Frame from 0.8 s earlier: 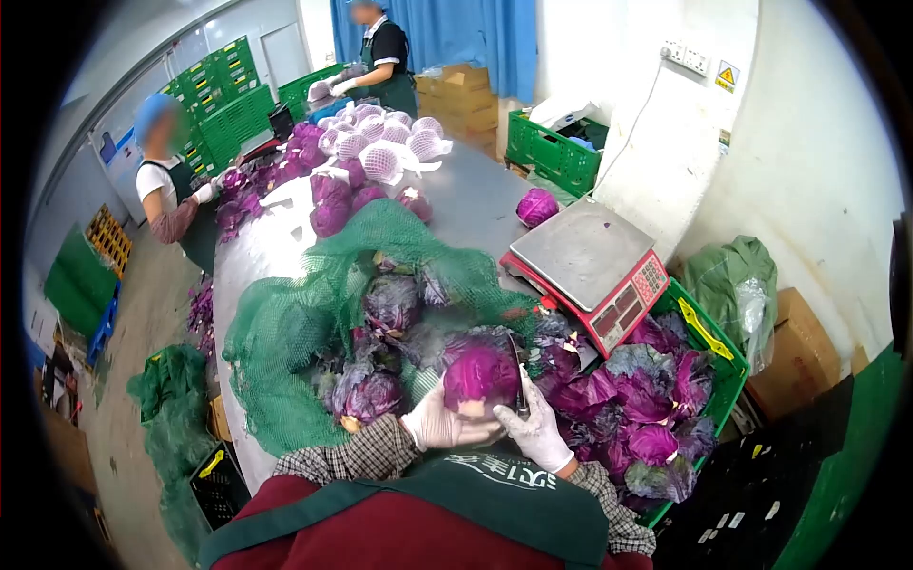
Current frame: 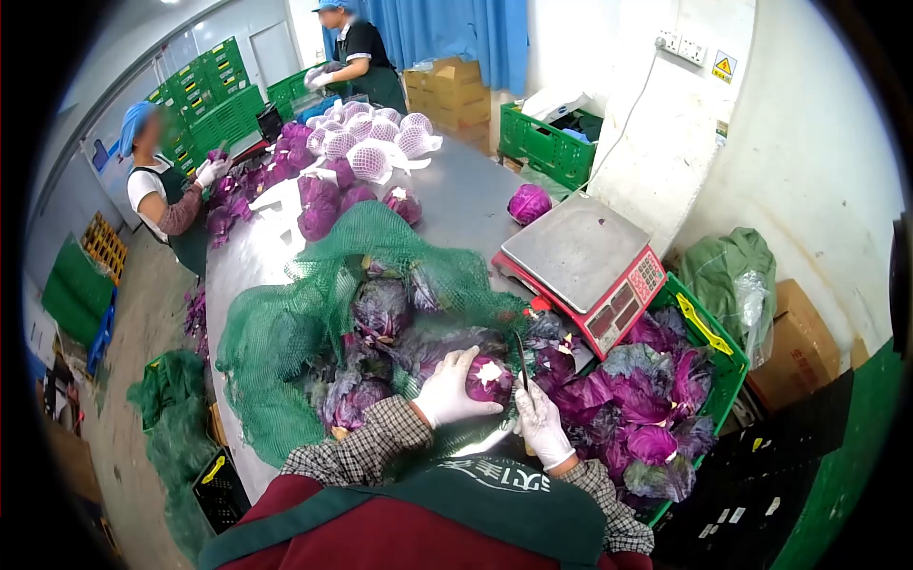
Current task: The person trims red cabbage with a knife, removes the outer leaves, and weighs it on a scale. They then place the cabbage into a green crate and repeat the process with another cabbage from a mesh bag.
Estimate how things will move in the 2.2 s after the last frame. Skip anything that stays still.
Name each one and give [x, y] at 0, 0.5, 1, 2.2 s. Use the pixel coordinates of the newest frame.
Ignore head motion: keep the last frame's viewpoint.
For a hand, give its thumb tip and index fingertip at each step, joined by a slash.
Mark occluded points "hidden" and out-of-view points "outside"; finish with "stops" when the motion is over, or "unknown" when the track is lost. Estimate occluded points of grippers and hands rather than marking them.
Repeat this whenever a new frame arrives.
trimmed red cabbage: [486, 382] [483, 378] [478, 383] [587, 237]
dark-bladed knife: [524, 370] [486, 368] [575, 338] [637, 383]
left hand: [497, 409]/[472, 346] [504, 403]/[478, 349] [490, 409]/[465, 353] [587, 261]/[595, 206]
right hand: [515, 395]/[517, 377] [500, 391]/[504, 379] [554, 363]/[554, 363] [636, 379]/[631, 380]

